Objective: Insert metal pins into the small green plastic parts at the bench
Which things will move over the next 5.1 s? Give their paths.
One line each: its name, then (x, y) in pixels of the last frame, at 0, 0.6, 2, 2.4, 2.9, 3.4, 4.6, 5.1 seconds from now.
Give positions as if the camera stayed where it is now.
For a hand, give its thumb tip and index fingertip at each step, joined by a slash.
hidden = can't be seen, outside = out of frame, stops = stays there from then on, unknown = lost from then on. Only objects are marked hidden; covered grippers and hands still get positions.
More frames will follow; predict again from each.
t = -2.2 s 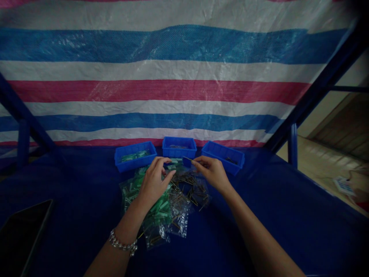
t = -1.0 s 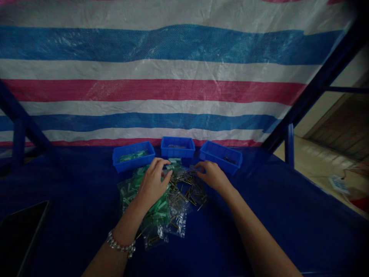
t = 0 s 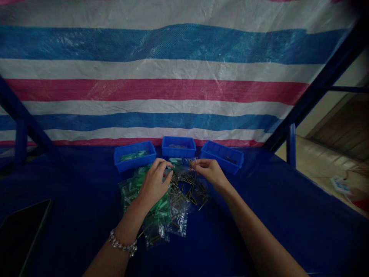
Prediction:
small clear bag of metal pins: (191, 164) (178, 176) (184, 173) (182, 166) (184, 162) (187, 158) hidden hidden
left hand: (171, 172)/(174, 170) (176, 178)/(178, 176) (165, 169)/(169, 158) (164, 169)/(169, 159) (165, 170)/(170, 161) (165, 171)/(170, 162) (165, 172)/(170, 165) (166, 172)/(171, 167)
right hand: (192, 166)/(191, 167) (181, 179)/(178, 180) (180, 175)/(181, 177) (182, 171)/(183, 173) (184, 166)/(184, 168) (188, 164)/(188, 166) (193, 166)/(190, 165) (194, 174)/(191, 170)

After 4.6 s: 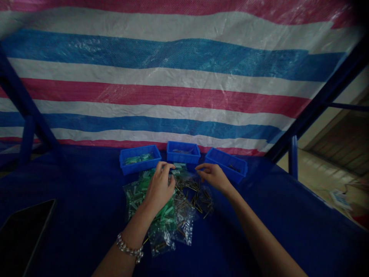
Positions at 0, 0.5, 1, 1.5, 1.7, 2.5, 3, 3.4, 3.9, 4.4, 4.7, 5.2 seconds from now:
small clear bag of silver screws: hidden (195, 178) (193, 177) (187, 175) (187, 178) (186, 184) (186, 186) (187, 185) (186, 177) (178, 177) (180, 173) (180, 171)
left hand: (172, 177)/(177, 170) (173, 177)/(178, 172) (172, 177)/(178, 173) (182, 176)/(179, 170) (183, 177)/(182, 175) (183, 183)/(183, 186) (184, 186)/(184, 188) (185, 183)/(186, 184) (178, 175)/(179, 177) (174, 168)/(179, 177) (182, 175)/(181, 179) (178, 174)/(176, 174)
right hand: (198, 172)/(195, 171) (198, 180)/(196, 176) (195, 174)/(194, 175) (193, 175)/(194, 176) (192, 179)/(193, 181) (191, 181)/(189, 183) (187, 185)/(187, 187) (190, 185)/(190, 187) (194, 173)/(194, 174) (186, 183)/(180, 181) (186, 183)/(179, 180) (187, 181)/(184, 174)

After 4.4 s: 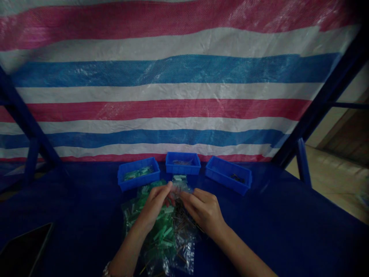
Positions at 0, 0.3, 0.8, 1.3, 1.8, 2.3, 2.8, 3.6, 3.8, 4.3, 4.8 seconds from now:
left hand: (171, 183)/(178, 192) (179, 191)/(179, 195) (176, 189)/(175, 189) (178, 193)/(180, 189) (179, 196)/(180, 197) (180, 194)/(180, 198) (179, 194)/(177, 199) (179, 194)/(179, 190) (176, 193)/(177, 190) (171, 193)/(174, 194) (168, 194)/(174, 190)
right hand: (185, 200)/(179, 198) (184, 200)/(178, 196) (186, 196)/(183, 188) (181, 198)/(181, 198) (181, 201)/(182, 201) (182, 200)/(182, 200) (182, 200)/(181, 200) (183, 200)/(182, 200) (182, 203)/(181, 203) (182, 201)/(181, 201) (184, 197)/(183, 198)

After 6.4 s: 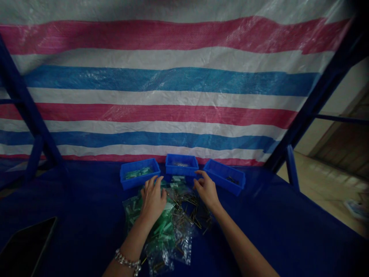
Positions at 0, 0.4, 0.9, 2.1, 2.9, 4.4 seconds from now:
left hand: (162, 189)/(163, 177) (161, 190)/(162, 179) (162, 192)/(166, 182) (173, 190)/(173, 191) stops
right hand: (195, 179)/(193, 171) (180, 192)/(177, 184) (179, 191)/(176, 189) (180, 185)/(181, 187) stops

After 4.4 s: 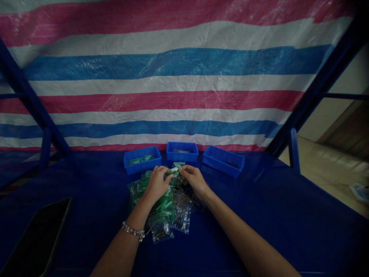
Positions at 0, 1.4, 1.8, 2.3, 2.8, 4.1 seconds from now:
left hand: (172, 175)/(172, 175) (172, 175)/(174, 170) (171, 170)/(171, 167) stops
right hand: (178, 169)/(180, 173) (181, 165)/(178, 166) (185, 162)/(183, 165) (182, 164)/(181, 171) stops

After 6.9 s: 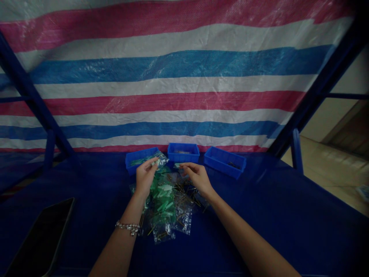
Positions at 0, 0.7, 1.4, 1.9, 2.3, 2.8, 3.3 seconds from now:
small bag of green plastic anchors: (159, 160) (146, 159) stops
small shiny bag of metal fasteners: hidden hidden (174, 180) (173, 177) (178, 170) (175, 175) (171, 175)
left hand: (159, 163)/(158, 158) (152, 162)/(149, 156) (165, 177)/(173, 171) (166, 174)/(174, 170) (173, 168)/(175, 170) (179, 179)/(179, 182) (176, 179)/(178, 180)
right hand: (184, 167)/(179, 165) (183, 170)/(178, 167) (177, 188)/(170, 176) (178, 177)/(174, 179) (183, 166)/(182, 170) (180, 170)/(176, 172) (177, 172)/(174, 169)

